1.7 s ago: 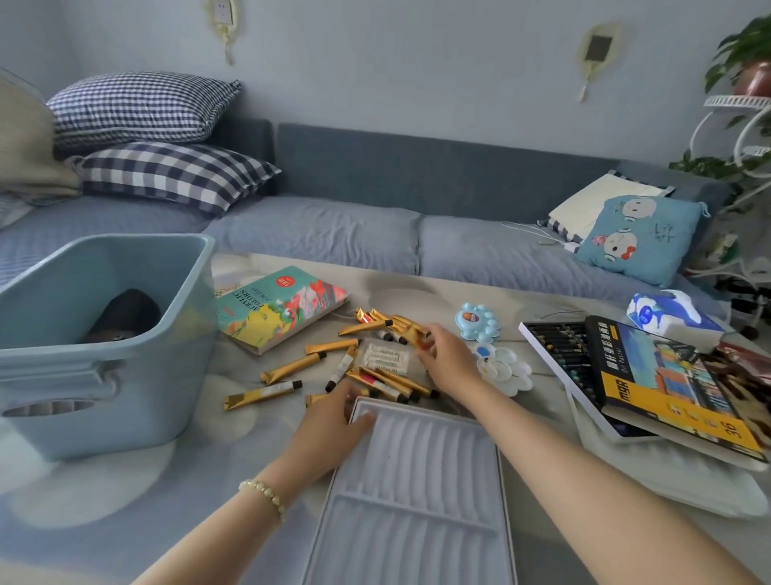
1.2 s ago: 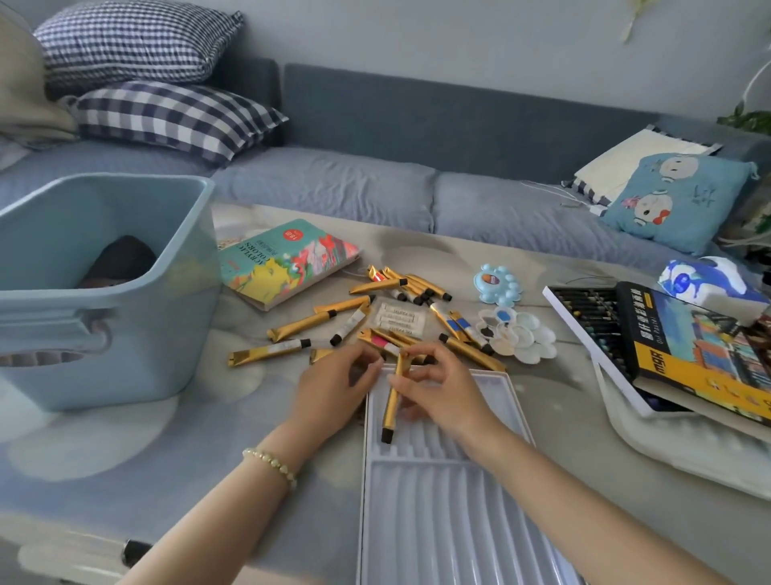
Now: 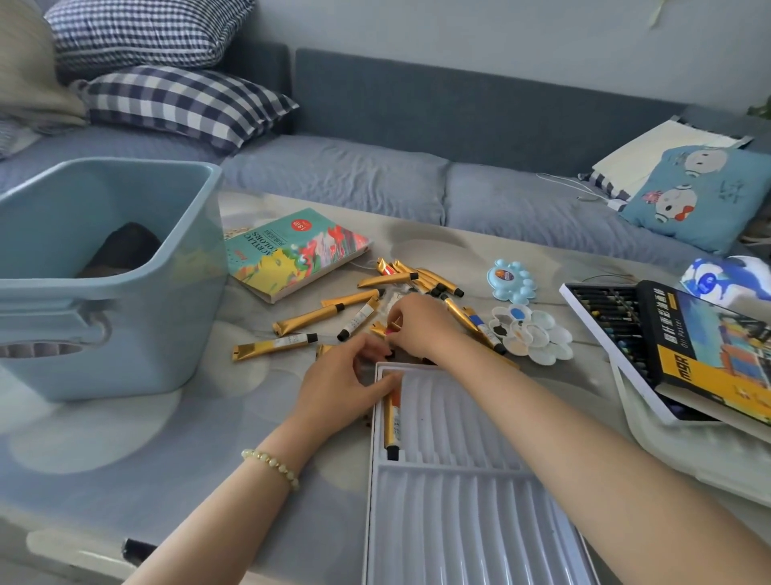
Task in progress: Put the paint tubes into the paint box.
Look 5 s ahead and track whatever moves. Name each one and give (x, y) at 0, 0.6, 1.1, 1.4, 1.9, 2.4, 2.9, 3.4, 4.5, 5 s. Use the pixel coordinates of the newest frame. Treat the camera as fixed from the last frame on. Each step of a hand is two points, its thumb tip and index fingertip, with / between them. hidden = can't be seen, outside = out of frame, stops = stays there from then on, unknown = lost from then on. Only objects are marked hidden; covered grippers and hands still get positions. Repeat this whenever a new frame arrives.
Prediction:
paint tube with pink band: (383, 332) (419, 327) (415, 413) (409, 419) stops
paint tube with green band: (433, 350) (433, 350) (433, 350) (433, 350) (433, 350) (420, 343) (439, 407) (425, 423) stops
paint tube with vermilion band: (495, 360) (495, 360) (495, 360) (495, 360) (495, 360) (495, 360) (495, 360) (488, 345) (485, 377) (461, 405)
paint tube with black band: (434, 339) (434, 339) (434, 339) (434, 339) (434, 339) (434, 339) (434, 339) (432, 338) (403, 343) (399, 353)
left hand: (401, 373)/(393, 353) (401, 374)/(395, 360) (400, 372)/(395, 360) (393, 369)/(393, 352) (421, 397)/(402, 352) (420, 396)/(407, 361) (411, 388)/(405, 354) (416, 351)/(419, 326) (437, 366)/(406, 355) (429, 376)/(402, 362)
right hand: (385, 330)/(390, 320) (424, 298)/(416, 286) (398, 365)/(403, 366) (400, 373)/(391, 362) (431, 333)/(428, 322) (408, 344)/(399, 332) (438, 371)/(443, 358) (462, 349)/(460, 341) (493, 338)/(491, 335) (454, 356)/(449, 356)

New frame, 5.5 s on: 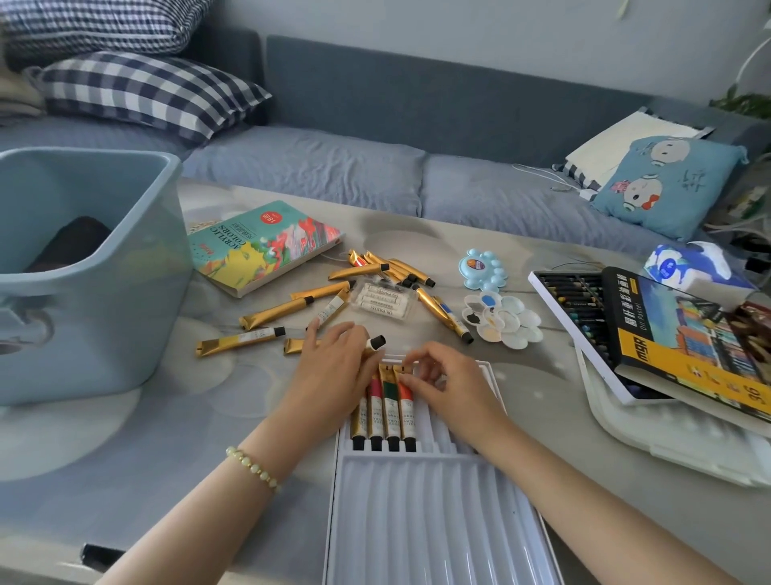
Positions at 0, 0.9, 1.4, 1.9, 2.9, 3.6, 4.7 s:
paint tube with black band: (369, 346) (427, 353) (442, 373) (422, 409) stops
paint tube with blue band: (453, 318) (453, 318) (453, 318) (453, 318) (460, 314) (476, 362) (439, 411)
paint tube with bright blue band: (442, 315) (442, 315) (442, 315) (442, 315) (442, 309) (413, 336) (451, 338)
left hand: (386, 348)/(371, 349) (452, 355)/(468, 299) (405, 356)/(412, 331) (402, 355)/(402, 339) (428, 303)/(441, 290) (423, 326)/(416, 340) (463, 338)/(470, 328)
right hand: (400, 378)/(400, 367) (450, 337)/(435, 330) (455, 340)/(450, 322) (416, 373)/(409, 360) (445, 315)/(463, 322) (472, 346)/(477, 317) (462, 310)/(449, 310)

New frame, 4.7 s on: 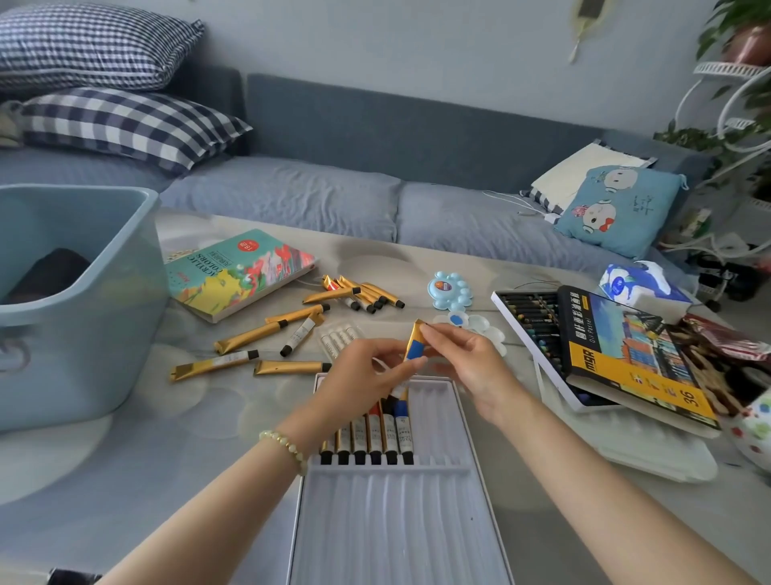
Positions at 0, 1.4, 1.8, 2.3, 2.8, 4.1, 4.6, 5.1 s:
paint tube with bright blue band: (411, 355) (420, 427) stops
paint tube with brown band: hidden (366, 294) (366, 294) (330, 291) (397, 280) (463, 373) (436, 412) (435, 426)
paint tube with red band: hidden (349, 291) (349, 291) (324, 289) (385, 274) (387, 359) stops
paint tube with navy band: (331, 294) (338, 291) (334, 293) (289, 264) (318, 286) (360, 332) (354, 333) (351, 332)
left hand: (422, 355)/(429, 345) (343, 300)/(344, 273) (334, 294)/(326, 288) (297, 257)/(297, 268) (325, 277)/(334, 283) (392, 336)/(387, 339) (386, 337)/(380, 338) (390, 334)/(384, 343)
right hand: (422, 329)/(411, 329) (416, 308)/(412, 302) (366, 291)/(367, 286) (331, 296)/(345, 285) (384, 290)/(396, 283) (455, 346)/(449, 334) (431, 377)/(433, 368) (426, 388)/(427, 380)

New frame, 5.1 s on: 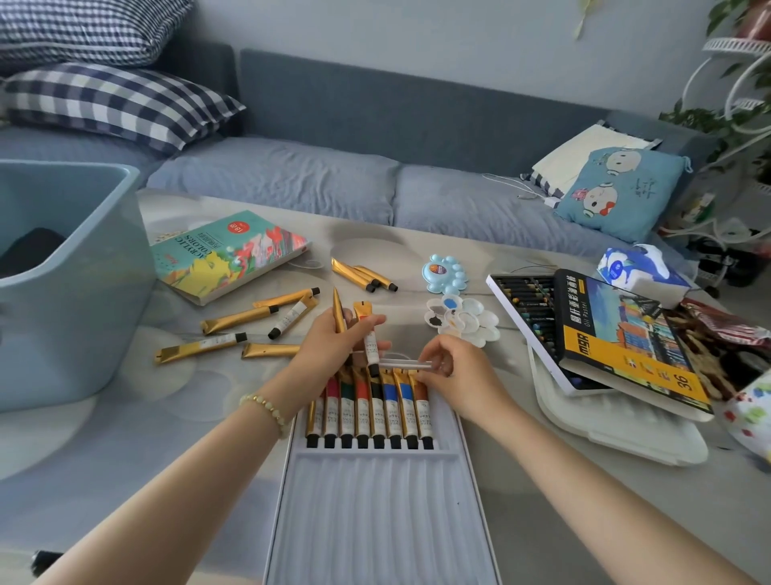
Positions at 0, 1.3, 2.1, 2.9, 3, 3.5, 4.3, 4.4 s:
paint tube with brown band: (423, 409) (416, 431) stops
paint tube with red band: (369, 339) (437, 413) (422, 453) stops
paint tube with navy band: (340, 315) (342, 317) (365, 422) (302, 517) stops
paint tube with purple band: (272, 351) (272, 351) (272, 351) (272, 351) (272, 351) (272, 351) (308, 307) (336, 343)
paint tube with lemon yellow band: (200, 347) (200, 347) (200, 347) (200, 347) (200, 347) (218, 341) (209, 304) (229, 319)
left hand: (380, 317)/(374, 326) (353, 301)/(366, 338) (324, 381)/(334, 350) (307, 392)/(320, 343) (304, 392)/(316, 342) (226, 343)/(228, 311) (223, 300)/(209, 301) (237, 303)/(234, 309)
right hand: (417, 372)/(418, 363) (426, 376)/(428, 364) (384, 369)/(385, 370) (299, 461)/(298, 452) (296, 467)/(298, 457) (328, 342)/(325, 335) (307, 295)/(308, 273) (350, 313)/(348, 307)

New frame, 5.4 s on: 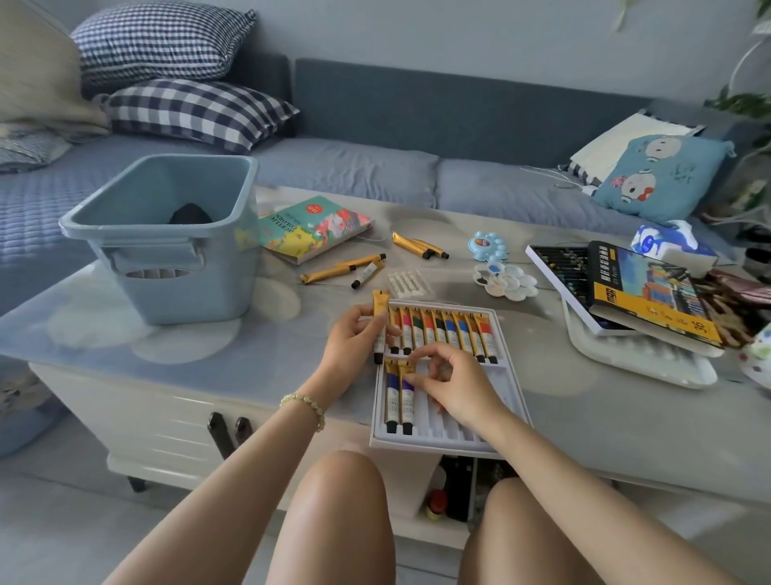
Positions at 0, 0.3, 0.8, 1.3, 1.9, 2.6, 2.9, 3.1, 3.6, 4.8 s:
paint tube with lemon yellow band: (381, 326) (419, 322) (441, 376) (421, 398) stops
paint tube with white band: (367, 274) (367, 274) (367, 274) (367, 274) (367, 274) (370, 274) (379, 238) (404, 251) (465, 349) (432, 403)
paint tube with golden yellow band: (328, 274) (328, 274) (328, 274) (328, 274) (339, 267) (328, 262) (331, 231) (350, 233) (398, 306) (446, 316)
left hand: (384, 312)/(386, 315) (428, 309)/(423, 317) (416, 366)/(407, 318) (391, 341)/(406, 317) (342, 268)/(340, 250) (338, 262)/(324, 263) (333, 215)/(331, 216) (349, 220)/(357, 228) (399, 297)/(407, 310) (441, 302)/(455, 316)
right hand: (405, 374)/(406, 357) (442, 288)/(435, 286) (446, 342)/(446, 336) (426, 363)/(420, 358) (419, 267)/(414, 262) (370, 270)/(372, 261) (375, 243)/(382, 247) (402, 241)/(408, 242) (480, 320)/(481, 323) (468, 295)/(461, 296)

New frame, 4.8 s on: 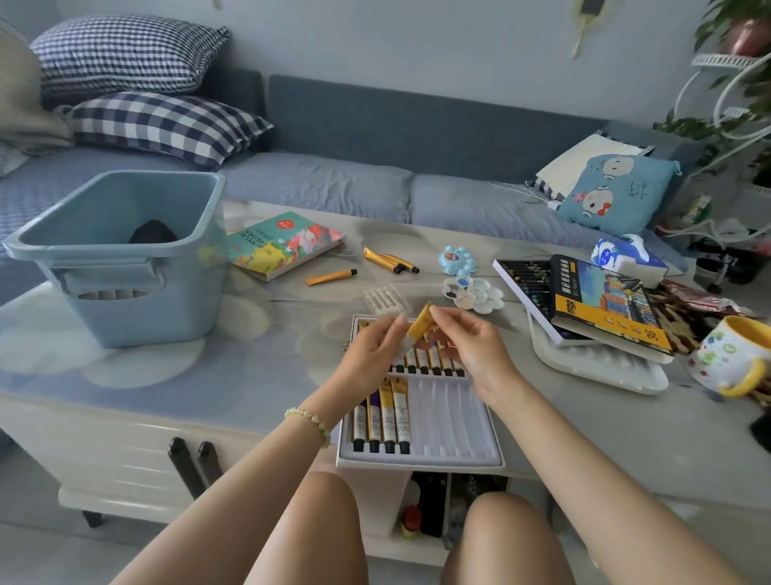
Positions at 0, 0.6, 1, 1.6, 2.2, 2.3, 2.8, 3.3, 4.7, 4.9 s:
paint tube with golden yellow band: (416, 329) (422, 402) (416, 415) stops
gold paint tube with black cap: (331, 277) (331, 277) (331, 277) (340, 271) (350, 285) (344, 293) (357, 273) (366, 298) (365, 326) (363, 324)
paint tube with light orange band: (401, 263) (401, 263) (401, 263) (401, 263) (385, 255) (380, 256) (405, 270) (416, 274) (429, 418) (431, 416)
pair of gold paint tubes: (383, 261) (383, 261) (383, 261) (383, 261) (377, 257) (372, 257) (399, 252) (383, 295) (378, 334) (376, 331)
left hand: (406, 318)/(421, 331) (405, 375)/(397, 335) (382, 354)/(396, 336) (346, 274)/(339, 256) (350, 269)/(346, 269) (354, 268)/(344, 274) (361, 272)/(366, 272) (376, 281)/(389, 289) (383, 310)/(386, 321) (382, 307)/(386, 323)
right hand: (432, 310)/(425, 311) (425, 365)/(422, 360) (411, 386)/(412, 376) (418, 260)/(422, 254) (378, 266)/(388, 251) (378, 267)/(383, 255) (405, 261)/(402, 255) (413, 272)/(407, 277) (426, 380)/(417, 374) (427, 387)/(422, 372)

